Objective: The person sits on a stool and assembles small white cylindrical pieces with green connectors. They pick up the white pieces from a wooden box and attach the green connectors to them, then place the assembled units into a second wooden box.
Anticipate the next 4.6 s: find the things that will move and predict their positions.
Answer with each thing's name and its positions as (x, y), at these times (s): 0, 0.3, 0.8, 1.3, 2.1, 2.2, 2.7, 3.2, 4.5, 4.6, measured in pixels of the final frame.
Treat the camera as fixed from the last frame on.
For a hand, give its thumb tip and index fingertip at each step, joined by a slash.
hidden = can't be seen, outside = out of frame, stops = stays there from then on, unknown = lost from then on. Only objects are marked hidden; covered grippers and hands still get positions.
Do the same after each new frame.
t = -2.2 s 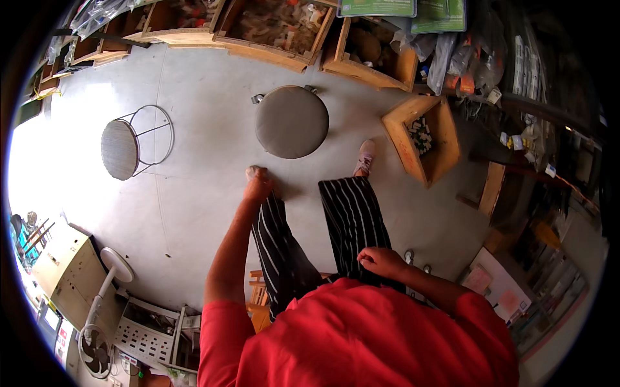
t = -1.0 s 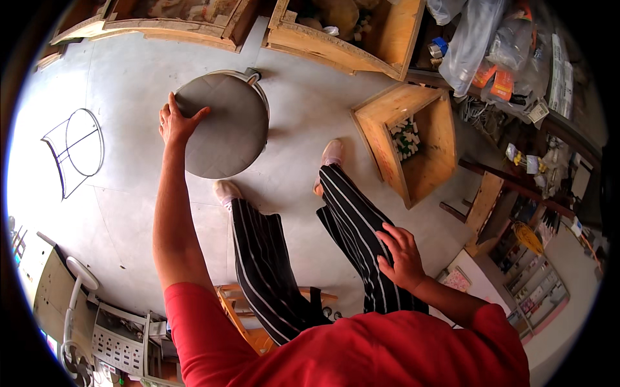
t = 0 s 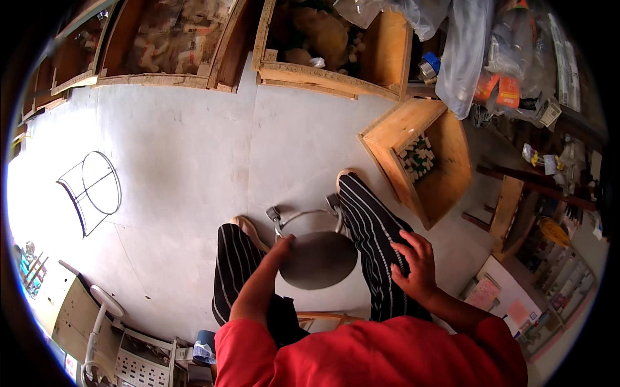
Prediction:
round gray padded stool: (318, 259) (326, 270) hidden hidden hidden hidden hidden hidden hidden hidden
wooden box with plastic bags: (331, 46) (331, 46) (331, 46) (340, 31) (342, 66) (336, 81) (319, 115) (315, 118) (308, 132) (310, 132)
left hand: (298, 256)/(294, 239) (306, 266)/(301, 258) (330, 192)/(328, 186) (309, 52)/(317, 64) (298, 112)/(309, 111) (296, 134)/(304, 129) (298, 180)/(301, 167) (292, 181)/(295, 168) (284, 192)/(287, 185) (286, 192)/(289, 186)
right hand: (397, 266)/(397, 246) (395, 245)/(396, 224) (386, 213)/(388, 194) (389, 220)/(394, 204) (398, 228)/(405, 214) (398, 228)/(406, 214) (398, 227)/(405, 214) (403, 226)/(410, 214) (434, 195)/(438, 181) (428, 190)/(432, 177)

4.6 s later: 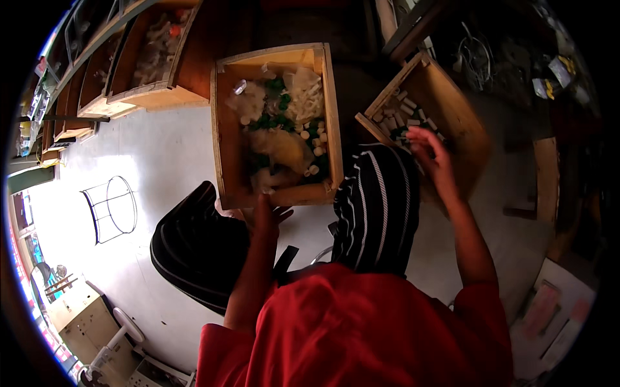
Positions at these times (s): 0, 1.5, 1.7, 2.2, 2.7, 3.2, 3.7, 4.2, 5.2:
large clear bag of white fittings: (304, 94) (304, 94) (304, 94) (299, 94) (295, 101) (292, 109) (292, 95) stops
small clear bag of white caps: (247, 101) (247, 101) (247, 101) (247, 101) (247, 101) (247, 101) (247, 101) (252, 106) (310, 150)
left hand: (262, 192)/(273, 191) (287, 133)/(287, 121) (285, 140)/(287, 127) (287, 99)/(260, 74) (283, 124)/(287, 116) (296, 134)/(298, 128) (296, 117)/(295, 101) (248, 123)/(249, 110) (300, 127)/(296, 107)
right hand: (413, 148)/(411, 129) (379, 149)/(388, 144) stops

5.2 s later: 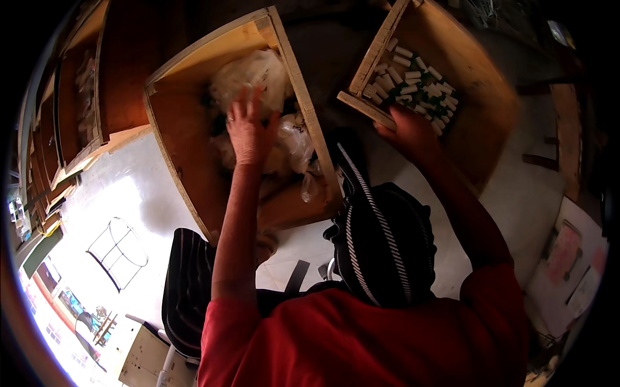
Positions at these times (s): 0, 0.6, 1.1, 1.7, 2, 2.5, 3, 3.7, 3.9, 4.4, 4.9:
wooden box with plastic bags: (242, 126) (242, 126) (244, 123) (243, 124) (246, 124) (246, 132) (247, 131) (235, 139) stops
white plastic cylinder: hidden hidden hidden hidden hidden hidden (400, 60) (318, 111) (312, 117) (315, 111) (352, 80)
green plastic connector: hidden hidden hidden hidden hidden hidden (398, 78) (301, 139) (296, 145) (294, 135) (232, 140)
left hand: (273, 118)/(261, 95) (289, 142)/(279, 120) (181, 136)/(156, 134) (173, 137)/(159, 137) (174, 137)/(162, 136) (176, 137)/(164, 135) (176, 136)/(162, 136) (325, 145)/(294, 115) (314, 147)/(296, 126) (304, 135)/(300, 113) (243, 140)/(232, 128)
right hand: (377, 126)/(389, 119) (359, 125)/(372, 118) (356, 123)/(367, 114) (358, 122)/(363, 112) (391, 88)/(391, 83) (388, 84)/(393, 79) (403, 70)/(401, 70) (317, 130)/(310, 102) (311, 131)/(301, 113) (317, 119)/(309, 105) (351, 85)/(339, 73)

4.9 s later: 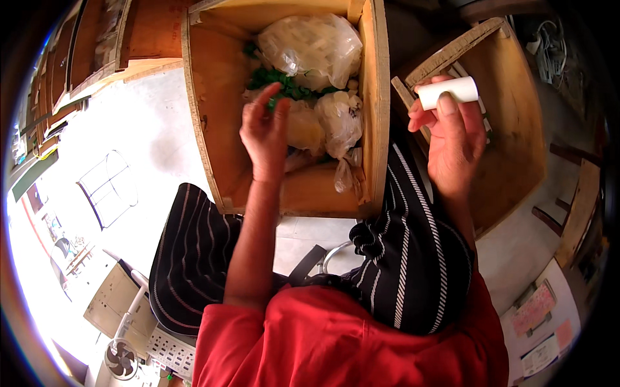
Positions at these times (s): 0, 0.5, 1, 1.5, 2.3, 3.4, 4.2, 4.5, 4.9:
clear bag of yellowish parts: (298, 124) (298, 124) (271, 122) (278, 126) stops
small clear bag of white caps: (339, 120) (342, 123) (319, 140) (330, 137) stops
white plastic cylinder: (448, 93) (437, 97) (436, 98) (424, 95) (415, 92) (368, 33) (323, 89) (322, 97) (318, 96)
left hand: (288, 104)/(279, 88) (337, 121)/(334, 84) (280, 146)/(286, 140) (318, 81)/(336, 62) (328, 96)/(328, 71) (337, 104)/(333, 78) (337, 118)/(342, 95) (338, 126)/(342, 98) (337, 125)/(343, 97)
right hand: (447, 99)/(434, 79) (432, 103)/(420, 85) (432, 105)/(422, 86) (423, 100)/(411, 80) (411, 97)/(402, 78) (358, 43)/(368, 20) (394, 57)/(395, 46) (442, 87)/(444, 82) (429, 96)/(432, 94)

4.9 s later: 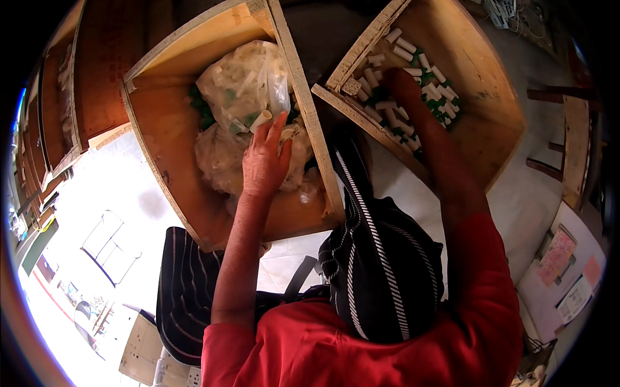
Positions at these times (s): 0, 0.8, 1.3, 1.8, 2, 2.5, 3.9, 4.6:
white plastic cylinder: hidden (424, 65) (354, 108) (318, 98) (277, 104) (258, 94) (258, 105) (258, 105)
white plastic cylinder: hidden hidden hidden hidden hidden hidden (409, 60) (300, 106)
green plastic connector: hidden (413, 83) (309, 136) (225, 124) (198, 130) hidden hidden hidden
green plastic connector: hidden hidden hidden hidden hidden hidden (401, 80) (277, 132)
left hand: (287, 143)/(284, 114) (287, 126)/(282, 108) (338, 149)/(310, 125) (234, 126)/(225, 120) (204, 133)/(195, 131) (214, 137)/(207, 132) (233, 125)/(228, 113) (295, 139)/(277, 115)
right hand: (382, 81)/(386, 78) (424, 72)/(417, 66) (338, 129)/(335, 98) (298, 116)/(299, 91) (273, 121)/(277, 103) (254, 102)/(256, 86) (408, 67)/(407, 60) (294, 118)/(291, 97)

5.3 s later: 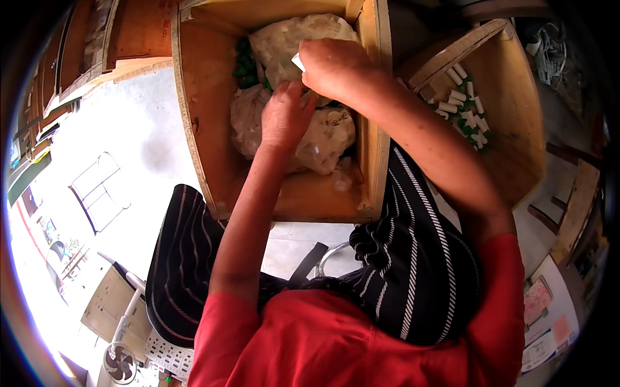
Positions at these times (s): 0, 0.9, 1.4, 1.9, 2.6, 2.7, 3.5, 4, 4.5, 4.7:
clear bag of yellowish parts: (254, 124) (254, 124) (254, 124) (254, 124) (254, 124) (254, 124) (254, 124) (263, 124) (268, 115) (268, 115)
small clear bag of white caps: (325, 139) (325, 139) (325, 139) (325, 139) (330, 138) (327, 138) (331, 122) stops
white plastic cylinder: (300, 61) (303, 67) (305, 70) (321, 70) stops
left hand: (314, 97)/(304, 93) (293, 68)/(279, 62) (318, 90)/(292, 54) (312, 86)/(309, 50) (320, 140)/(313, 124) (321, 135)/(318, 124) (329, 158)/(346, 127) (298, 159)/(309, 125) (306, 143)/(311, 130) (322, 124)/(327, 116)
right hand: (314, 73)/(316, 66) (313, 75)/(314, 68) (323, 75)/(321, 68) (386, 58)/(365, 34) (481, 116)/(474, 100) (472, 115)/(466, 101) (459, 115)/(452, 102) (458, 114)/(450, 102) (465, 106)/(463, 96) (434, 96)/(437, 93)

